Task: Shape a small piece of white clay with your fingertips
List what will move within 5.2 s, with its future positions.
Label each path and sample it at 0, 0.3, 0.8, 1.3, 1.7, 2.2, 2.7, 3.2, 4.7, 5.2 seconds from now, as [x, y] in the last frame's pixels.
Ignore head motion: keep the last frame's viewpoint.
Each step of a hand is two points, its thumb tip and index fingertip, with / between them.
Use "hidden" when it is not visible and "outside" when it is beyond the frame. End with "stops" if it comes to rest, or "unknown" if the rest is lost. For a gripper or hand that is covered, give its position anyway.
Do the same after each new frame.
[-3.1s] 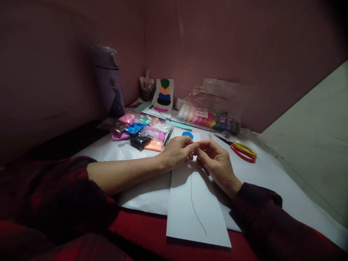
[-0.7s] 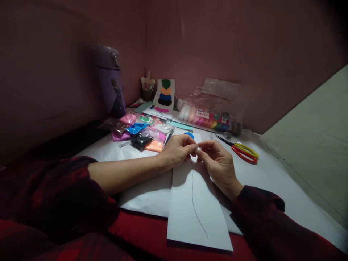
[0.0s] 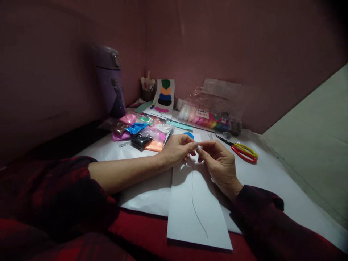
small piece of white clay: [199, 148] [199, 148] [199, 147] [198, 146] [198, 146] [198, 147] [198, 147] [196, 149] [194, 157] [196, 150]
left hand: [199, 144]/[196, 147] [198, 146]/[196, 148] stops

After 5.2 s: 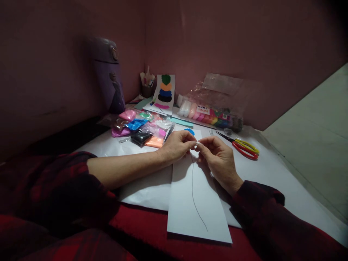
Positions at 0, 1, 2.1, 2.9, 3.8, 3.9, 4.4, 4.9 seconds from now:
left hand: [196, 143]/[196, 144] [201, 144]/[197, 141] [201, 144]/[196, 143] [204, 150]/[195, 147] [200, 151]/[195, 148] stops

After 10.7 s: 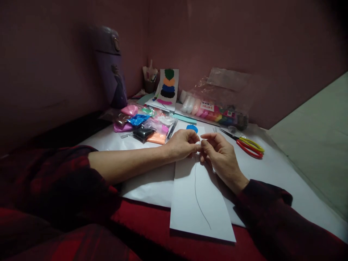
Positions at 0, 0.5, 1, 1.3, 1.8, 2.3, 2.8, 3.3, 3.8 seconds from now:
left hand: [202, 147]/[198, 145] [202, 142]/[198, 143] [202, 140]/[201, 142] [200, 140]/[199, 142] [200, 137]/[200, 138] [200, 140]/[201, 142] [201, 140]/[199, 143] [203, 140]/[202, 143] [201, 139]/[199, 142]

